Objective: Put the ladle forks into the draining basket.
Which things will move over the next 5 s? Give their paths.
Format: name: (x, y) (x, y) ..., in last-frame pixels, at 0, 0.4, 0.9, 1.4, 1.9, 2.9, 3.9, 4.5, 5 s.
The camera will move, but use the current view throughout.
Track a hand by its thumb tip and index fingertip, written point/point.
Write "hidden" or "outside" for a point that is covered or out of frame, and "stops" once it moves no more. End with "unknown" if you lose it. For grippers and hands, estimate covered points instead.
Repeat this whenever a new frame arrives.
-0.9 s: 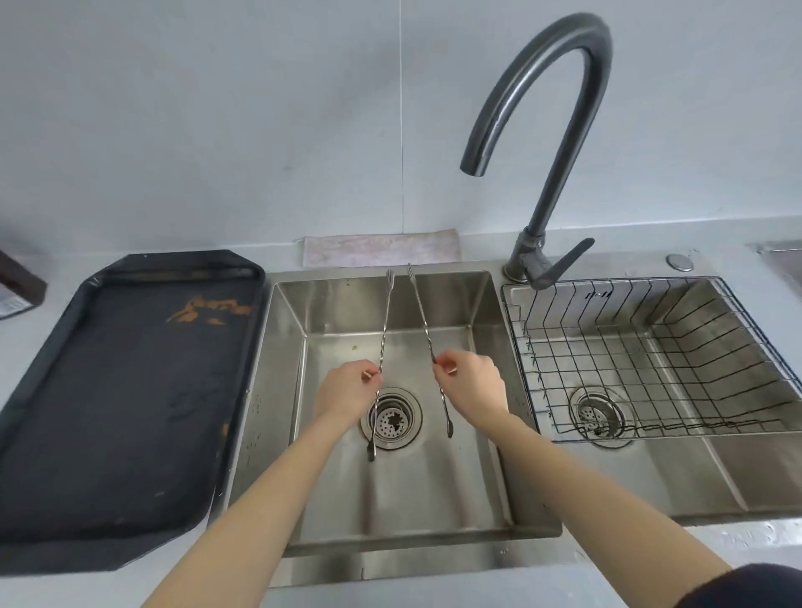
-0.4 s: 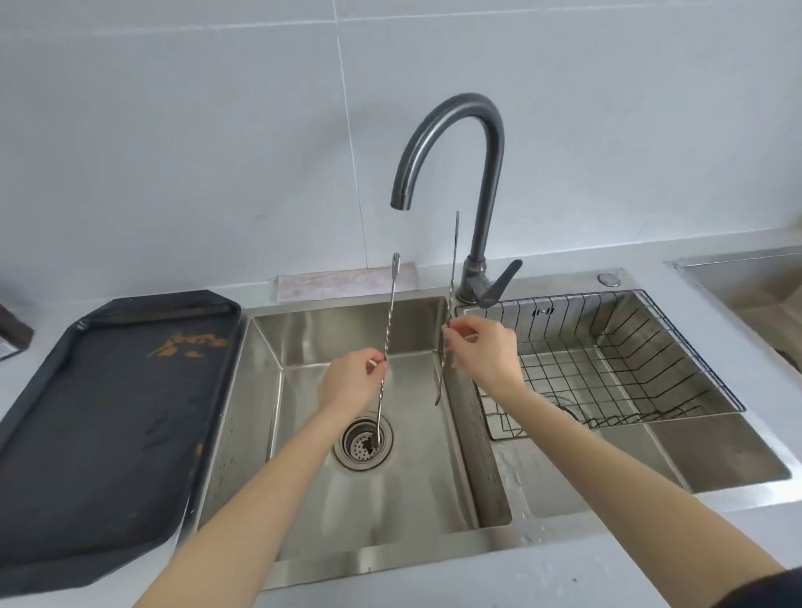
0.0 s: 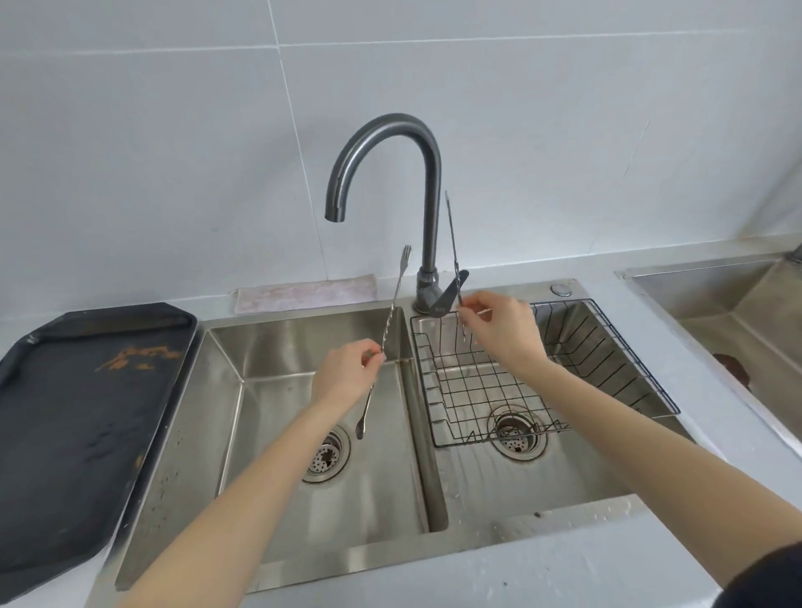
twisted metal ladle fork: (459, 293) (522, 311) (517, 349) (505, 371) (503, 378) (510, 367) stops
twisted metal ladle fork: (385, 342) (413, 342) (417, 356) (412, 363) (408, 372) (438, 336) (513, 321) (524, 388) (518, 402)
left hand: (383, 345)/(382, 346) (412, 345)/(409, 346) (414, 359)/(411, 363) (409, 368)/(405, 372) (405, 378)/(402, 382) (437, 338)/(434, 342) (454, 373)/(433, 346) (455, 374)/(429, 353) (449, 378)/(428, 357)
right hand: (467, 303)/(462, 300) (534, 318)/(528, 319) (528, 339)/(522, 339) (527, 362)/(517, 365) (522, 370)/(512, 371) (446, 329)/(442, 335) (518, 325)/(515, 329) (537, 381)/(530, 381) (528, 395)/(523, 396)

